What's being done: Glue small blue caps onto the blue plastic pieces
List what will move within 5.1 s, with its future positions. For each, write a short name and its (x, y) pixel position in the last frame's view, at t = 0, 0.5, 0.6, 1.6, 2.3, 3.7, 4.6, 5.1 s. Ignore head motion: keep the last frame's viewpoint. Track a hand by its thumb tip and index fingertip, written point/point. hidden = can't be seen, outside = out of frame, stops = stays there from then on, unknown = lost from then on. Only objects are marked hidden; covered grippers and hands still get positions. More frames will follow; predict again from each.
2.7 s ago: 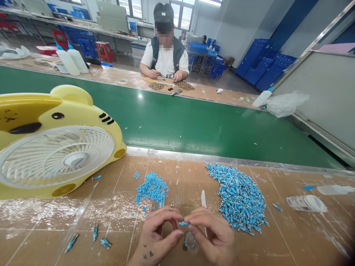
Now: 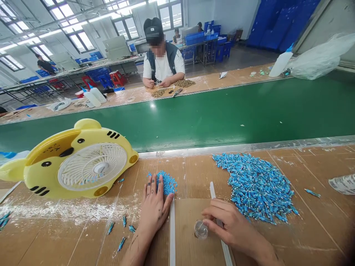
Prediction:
pile of small blue caps: (165, 183) (168, 183) (168, 184) (162, 191) stops
small blue cap: hidden hidden hidden hidden hidden (143, 246) (174, 225) (192, 213)
left hand: (168, 194)/(162, 177) (171, 193)/(166, 174) (170, 196)/(165, 177) (132, 189)/(148, 187) (126, 198)/(144, 179) (140, 254)/(143, 247) (187, 212)/(189, 216) (190, 214)/(193, 216)
right hand: (206, 220)/(205, 220) (205, 222)/(203, 222) (205, 222)/(203, 222) (204, 222)/(203, 225) (203, 222)/(203, 224) (206, 219)/(204, 220) (203, 226)/(205, 229) (204, 228)/(206, 231)

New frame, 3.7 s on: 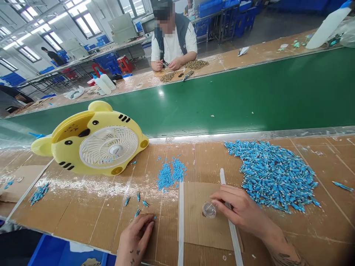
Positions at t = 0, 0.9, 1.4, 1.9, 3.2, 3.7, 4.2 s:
small blue cap: (155, 218) (183, 204) (201, 195) (200, 196) (198, 196) (197, 192) (196, 192)
left hand: (153, 224)/(155, 219) (196, 194)/(198, 197) (199, 196)/(201, 197) (200, 196)/(202, 198) (197, 197)/(200, 199) (195, 193)/(197, 196) (195, 193)/(198, 196)
right hand: (215, 201)/(212, 203) (212, 208)/(213, 210) (213, 209)/(215, 212) (222, 203)/(221, 204) (226, 197)/(229, 197) (249, 188)/(246, 189) (242, 181)/(236, 180)

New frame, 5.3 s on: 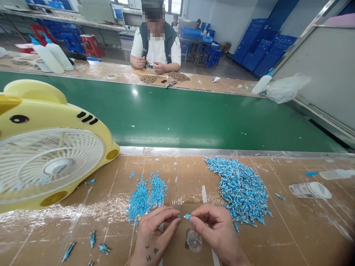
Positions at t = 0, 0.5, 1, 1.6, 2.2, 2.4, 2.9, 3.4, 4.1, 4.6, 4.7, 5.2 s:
blue plastic piece: (187, 216) (184, 218) (184, 217) (181, 219) (180, 227) (181, 230) (180, 234) (180, 237) (185, 226) (162, 245) (120, 250) outside
left hand: (177, 219)/(180, 218) (177, 219)/(182, 219) (174, 221)/(180, 217) (172, 225)/(175, 236) (173, 231)/(173, 245) (172, 231)/(173, 249) (171, 229)/(169, 249) (172, 233)/(168, 252) (171, 233)/(171, 226) (155, 254)/(158, 253) (116, 265)/(116, 260) (91, 261)/(90, 254)
right hand: (190, 219)/(191, 223) (187, 221)/(186, 227) (187, 219)/(187, 227) (188, 222)/(184, 231) (189, 236)/(183, 238) (190, 240)/(183, 240) (189, 246)/(182, 244) (190, 251)/(181, 248) (192, 233)/(190, 234) (201, 237)/(198, 228) (203, 231)/(199, 224) (197, 237)/(194, 238)

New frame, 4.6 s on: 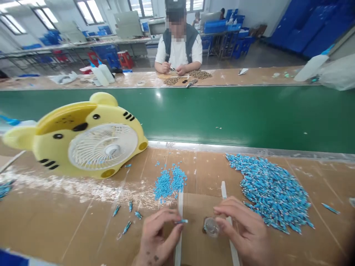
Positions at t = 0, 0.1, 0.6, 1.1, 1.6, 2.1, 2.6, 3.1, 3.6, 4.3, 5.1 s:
wooden toothpick: hidden hidden hidden hidden hidden hidden (220, 220) (204, 219) (211, 222) (195, 203) (195, 203)
blue plastic piece: (182, 221) (149, 218) (116, 226) (116, 222) stops
small blue cap: hidden hidden hidden hidden hidden hidden (195, 215) (194, 220) (194, 219) (184, 203) (186, 204)
blue plastic piece: (227, 200) (227, 200) (227, 200) (227, 200) (227, 200) (227, 200) (227, 200) (227, 200) (227, 200) (220, 198) (198, 207)
left hand: (176, 225)/(179, 224) (147, 226)/(147, 223) (131, 220)/(130, 215) (162, 202)/(162, 208) (160, 201)/(164, 207) (169, 200)/(169, 209) (193, 215)/(191, 217) (194, 220)/(193, 222) (192, 220)/(192, 222) (183, 203)/(182, 206) (184, 205)/(184, 209)
right hand: (218, 221)/(215, 213) (220, 218)/(217, 212) (215, 223)/(211, 225) (215, 225)/(213, 229) (215, 224)/(213, 229) (215, 228)/(215, 232) (233, 227)/(230, 225) (216, 227)/(212, 224) (223, 224)/(222, 227) (225, 198)/(220, 199) (197, 199)/(200, 205)

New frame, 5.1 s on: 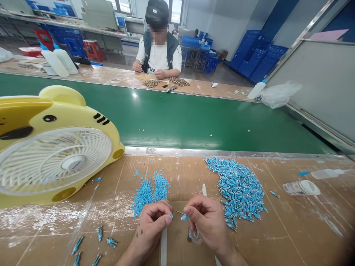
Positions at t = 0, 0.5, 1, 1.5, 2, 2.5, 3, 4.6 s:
small blue cap: (171, 216) (172, 217) (175, 220) (177, 227) (177, 223) hidden hidden hidden
blue plastic piece: (185, 217) (179, 215) (178, 220) (180, 227) (181, 224) (177, 220) (189, 217) outside
left hand: (170, 217)/(170, 221) (170, 218)/(171, 220) (173, 220)/(173, 224) (175, 226)/(176, 233) (172, 220)/(173, 227) (174, 232)/(177, 216) (146, 203)/(150, 199) unknown
right hand: (184, 209)/(186, 214) (183, 219)/(181, 220) (185, 224)/(179, 227) (185, 229)/(179, 234) (188, 227)/(182, 230) (185, 223)/(179, 226) (197, 226)/(195, 225) outside

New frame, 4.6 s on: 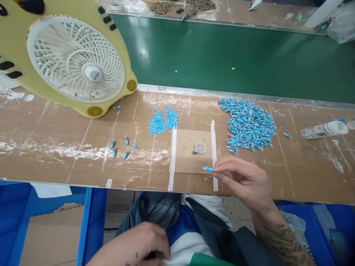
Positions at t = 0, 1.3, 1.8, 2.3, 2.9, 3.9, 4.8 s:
blue plastic piece: (209, 170) (206, 156) (208, 153) (206, 156) (205, 134) (201, 129) (201, 129)
left hand: (165, 264)/outside (161, 229)/(163, 223) unknown
right hand: (217, 174)/(214, 174) (212, 161)/(211, 159) (215, 159)/(213, 157) (213, 162)/(211, 161) (211, 140)/(208, 136) (208, 134)/(203, 134) (199, 136)/(201, 138)

